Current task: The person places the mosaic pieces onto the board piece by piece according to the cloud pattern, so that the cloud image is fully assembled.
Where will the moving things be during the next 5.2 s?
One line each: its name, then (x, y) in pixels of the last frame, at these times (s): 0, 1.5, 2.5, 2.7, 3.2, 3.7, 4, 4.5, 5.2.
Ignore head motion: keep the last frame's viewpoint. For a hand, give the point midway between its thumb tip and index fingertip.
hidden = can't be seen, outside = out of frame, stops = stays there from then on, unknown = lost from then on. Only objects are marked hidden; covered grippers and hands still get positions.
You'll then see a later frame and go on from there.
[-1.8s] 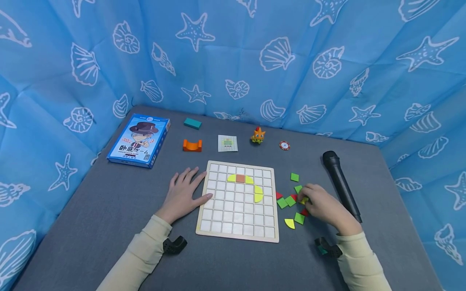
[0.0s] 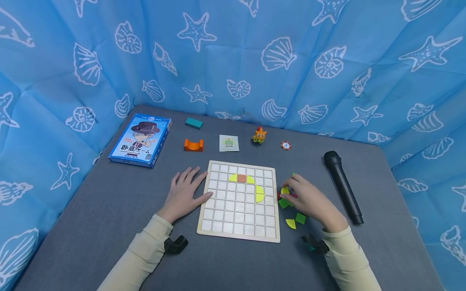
yellow quarter-circle mosaic piece: (285, 191) (225, 187) stops
right hand: (285, 193) (227, 189) (227, 187) (226, 187) (232, 183) (277, 194) (288, 216) (291, 223) (288, 217)

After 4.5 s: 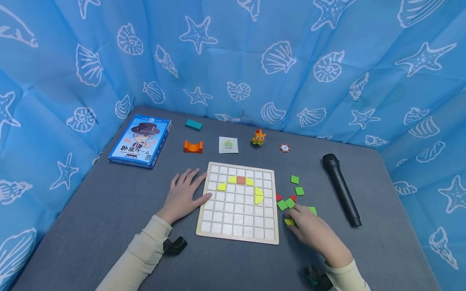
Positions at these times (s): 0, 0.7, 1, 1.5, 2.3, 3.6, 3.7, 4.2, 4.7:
yellow quarter-circle mosaic piece: (289, 221) (286, 217) (286, 216) (274, 208) (228, 198) (220, 195) stops
right hand: (291, 224) (287, 219) (288, 219) (276, 211) (230, 200) (222, 198) (222, 198) (226, 196) (271, 190)

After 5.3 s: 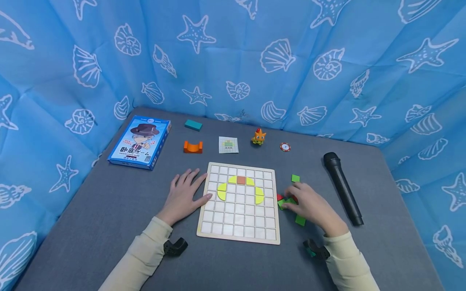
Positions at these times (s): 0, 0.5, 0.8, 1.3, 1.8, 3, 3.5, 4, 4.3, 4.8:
green square mosaic piece: (282, 204) (285, 199) (286, 198) (287, 197) (287, 197) (270, 192) (246, 190) (235, 187) (231, 187) (230, 188)
right hand: (287, 203) (289, 201) (289, 200) (290, 199) (290, 198) (273, 194) (251, 193) (238, 190) stops

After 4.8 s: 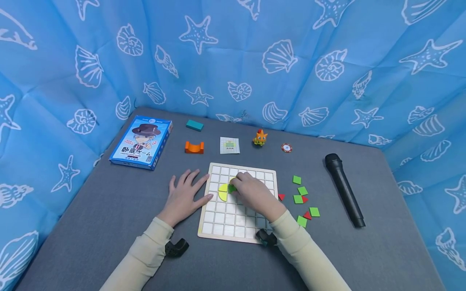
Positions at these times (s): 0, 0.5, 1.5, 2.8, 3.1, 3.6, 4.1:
green square mosaic piece: (298, 199) (298, 199) hidden (292, 197) (292, 197) (290, 195) (274, 190)
right hand: (236, 190) (236, 190) (261, 188) (297, 198) (297, 196) (295, 196) (278, 192)

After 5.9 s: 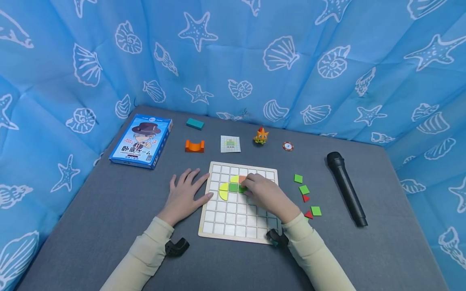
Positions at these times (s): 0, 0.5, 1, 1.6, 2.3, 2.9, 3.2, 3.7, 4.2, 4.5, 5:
green square mosaic piece: (299, 179) (299, 179) (298, 179) (297, 179) (294, 179) (285, 179) (272, 184) (256, 190) stops
right hand: (247, 192) (247, 192) (279, 177) (304, 180) (299, 180) (290, 181) (276, 186) (261, 192) (257, 193) (257, 193) (264, 194)

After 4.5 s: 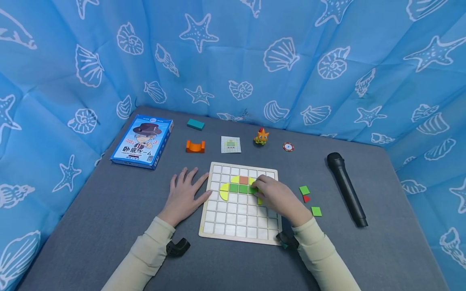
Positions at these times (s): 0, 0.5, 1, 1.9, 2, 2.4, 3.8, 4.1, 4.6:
green square mosaic piece: (304, 190) (304, 190) (304, 190) (302, 190) (301, 190) (300, 190) (261, 196) (255, 199) (252, 199)
right hand: (258, 193) (264, 194) (304, 192) (306, 190) (306, 190) (305, 190) (265, 199) (260, 203) (257, 203)

